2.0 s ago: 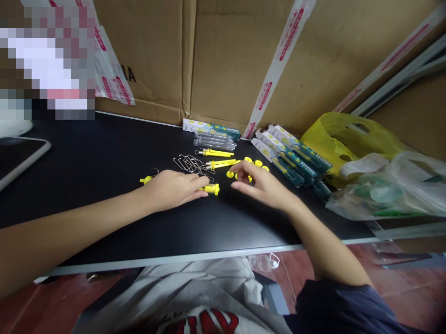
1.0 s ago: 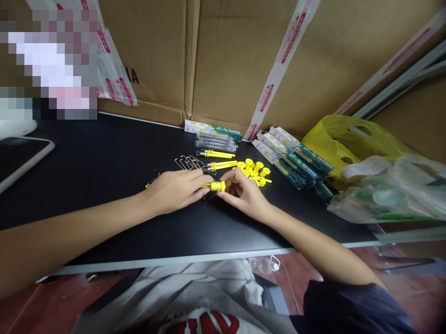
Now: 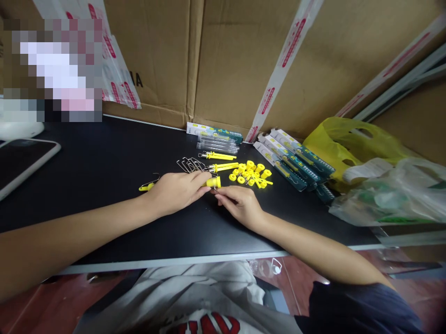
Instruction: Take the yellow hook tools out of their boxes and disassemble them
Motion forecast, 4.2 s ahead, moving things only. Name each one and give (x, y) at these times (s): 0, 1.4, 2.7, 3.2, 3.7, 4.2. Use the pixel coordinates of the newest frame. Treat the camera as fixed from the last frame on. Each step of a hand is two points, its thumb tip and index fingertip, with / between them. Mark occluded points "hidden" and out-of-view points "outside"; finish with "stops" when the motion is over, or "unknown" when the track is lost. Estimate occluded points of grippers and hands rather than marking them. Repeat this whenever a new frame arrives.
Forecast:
bent metal wire hook: (215, 193) (220, 205) stops
yellow plastic end cap: (214, 183) (219, 195) stops
left hand: (206, 187)/(206, 178) (211, 196)/(207, 192) (214, 200)/(204, 195) (214, 197)/(203, 193) stops

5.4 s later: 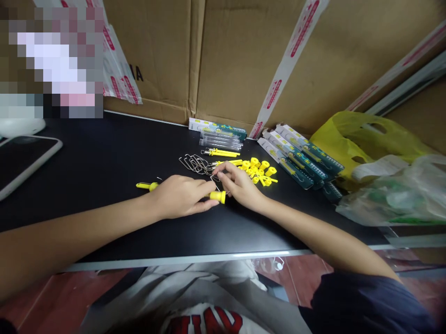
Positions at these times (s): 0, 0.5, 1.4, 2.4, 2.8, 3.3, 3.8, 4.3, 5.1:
yellow plastic rod with metal spring: (151, 186) (150, 185) (149, 185) (147, 183) (146, 182) (148, 183) (150, 184) (152, 184) (185, 187)
bent metal wire hook: (217, 181) (191, 164) hidden hidden hidden hidden hidden hidden hidden
yellow plastic end cap: (219, 197) (218, 198) (217, 194) (223, 185) (240, 171) (273, 164) hidden hidden hidden
short flat yellow plastic strip: hidden hidden hidden (205, 185) (205, 184) (206, 186) (208, 188) (209, 189) (215, 191)
left hand: (214, 199)/(204, 194) (214, 202)/(205, 195) (213, 198)/(204, 193) (210, 189)/(202, 185) (209, 188)/(203, 184) (205, 190)/(205, 186) (205, 192)/(208, 187) (208, 193)/(211, 188) (203, 195)/(185, 167)
right hand: (218, 172)/(214, 174) (190, 155)/(187, 157) (222, 193)/(218, 187) (225, 193)/(227, 183) (238, 175)/(238, 168) (273, 167)/(275, 163) (264, 185)/(267, 180) (257, 182)/(263, 172) (226, 199)/(228, 194)

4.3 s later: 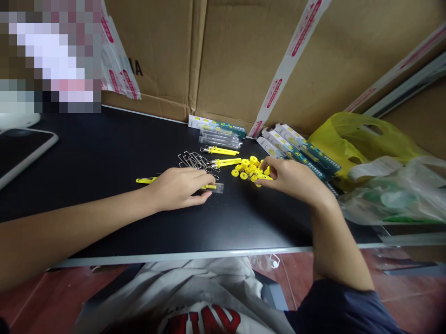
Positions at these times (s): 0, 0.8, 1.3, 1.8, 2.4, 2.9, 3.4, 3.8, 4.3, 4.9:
yellow plastic rod with metal spring: (151, 181) (184, 184) (193, 185) (198, 173) (198, 174) (198, 174) (199, 172) (190, 154) (189, 149) (192, 154)
clear plastic tube: (208, 187) (208, 188) (212, 188) (216, 175) (216, 175) (215, 175) (215, 174) (213, 166) (213, 163) (217, 164)
short flat yellow plastic strip: (208, 186) (214, 189) (219, 189) (225, 176) (225, 175) (224, 175) (223, 175) (224, 172) (223, 171) (224, 167)
left hand: (208, 190)/(211, 185) (202, 192)/(185, 164) (201, 189)/(193, 174) (199, 178)/(194, 173) (199, 178)/(194, 173) (199, 177)/(194, 172) (199, 174)/(195, 169) (194, 160)/(203, 156) (191, 156)/(204, 152) (196, 159)/(198, 152)
right hand: (256, 181)/(262, 171) (225, 197)/(227, 192) (221, 195)/(222, 189) (234, 182)/(234, 174) (235, 180)/(236, 178) (238, 180)/(239, 175) (233, 177)/(236, 176) (231, 179)/(233, 175) (230, 176)/(233, 178) (245, 164)/(247, 162)

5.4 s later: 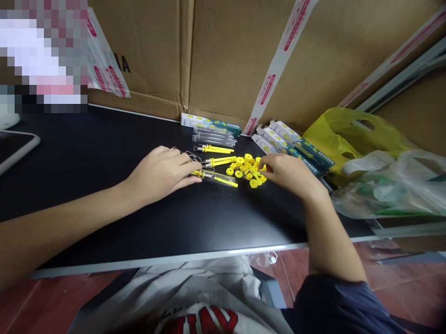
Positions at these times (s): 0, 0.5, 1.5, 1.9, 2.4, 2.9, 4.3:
clear plastic tube: (217, 178) (218, 179) (231, 166) (235, 165) (242, 160) (243, 159) (218, 122)
short flat yellow plastic strip: (226, 182) (226, 182) (240, 163) (240, 164) (240, 161) (242, 160) (233, 187)
left hand: (199, 178)/(197, 168) (199, 179)/(198, 170) (187, 180)/(211, 168) (190, 181)/(215, 166) (194, 177)/(213, 165) (204, 178)/(208, 170) (204, 183)/(205, 185)
right hand: (264, 170)/(261, 170) (258, 172)/(256, 173) (238, 168)/(238, 160) (243, 161)/(246, 158) (262, 147)/(268, 150) (267, 142)/(271, 147) (222, 128)/(220, 118)

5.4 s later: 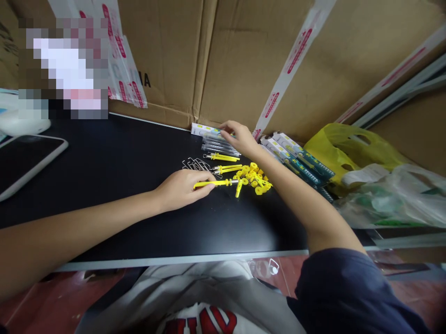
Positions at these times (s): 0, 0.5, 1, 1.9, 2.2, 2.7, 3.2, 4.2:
yellow plastic rod with metal spring: (213, 184) (210, 179) (208, 185) (208, 192) stops
short flat yellow plastic strip: (239, 188) (238, 180) (238, 185) (231, 190) (231, 193) (232, 193) (231, 195) (224, 193)
left hand: (213, 186)/(214, 187) (211, 182)/(213, 183) (210, 188)/(207, 187) (218, 194)/(218, 191) (217, 192)/(214, 193) (216, 195)/(216, 193) (215, 197)/(210, 197) (215, 195)/(210, 198)
right hand: (221, 133)/(219, 131) (230, 188)/(231, 173) (230, 186)/(230, 184) (226, 195)/(226, 190) (226, 195)/(226, 194) (226, 196)/(226, 194) (226, 196)/(227, 198) (223, 196)/(225, 199)

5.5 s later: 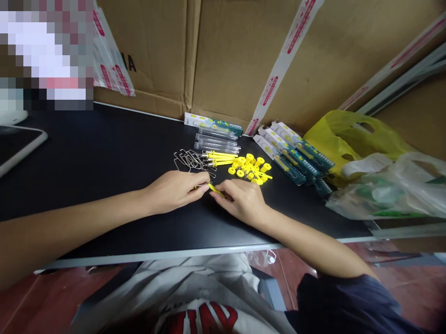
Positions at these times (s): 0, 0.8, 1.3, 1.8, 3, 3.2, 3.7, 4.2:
yellow plastic rod with metal spring: (198, 186) (199, 185) (203, 184) (202, 186) (215, 188) (212, 190) (210, 186) (198, 176)
short flat yellow plastic strip: (216, 190) (236, 167) (238, 172) hidden hidden hidden hidden hidden
left hand: (208, 188)/(201, 192) (204, 186)/(198, 189) (208, 188)/(205, 189) (208, 189)/(205, 187) (197, 182)/(229, 170) (212, 192)/(220, 168) (212, 190)/(213, 182) (210, 176)/(207, 172)
right hand: (213, 193)/(219, 193) (229, 166)/(239, 174) (235, 176)/(240, 178) (234, 175)/(242, 172) (227, 174)/(231, 182) (221, 181)/(225, 189) (219, 184)/(220, 190) (224, 177)/(222, 181)

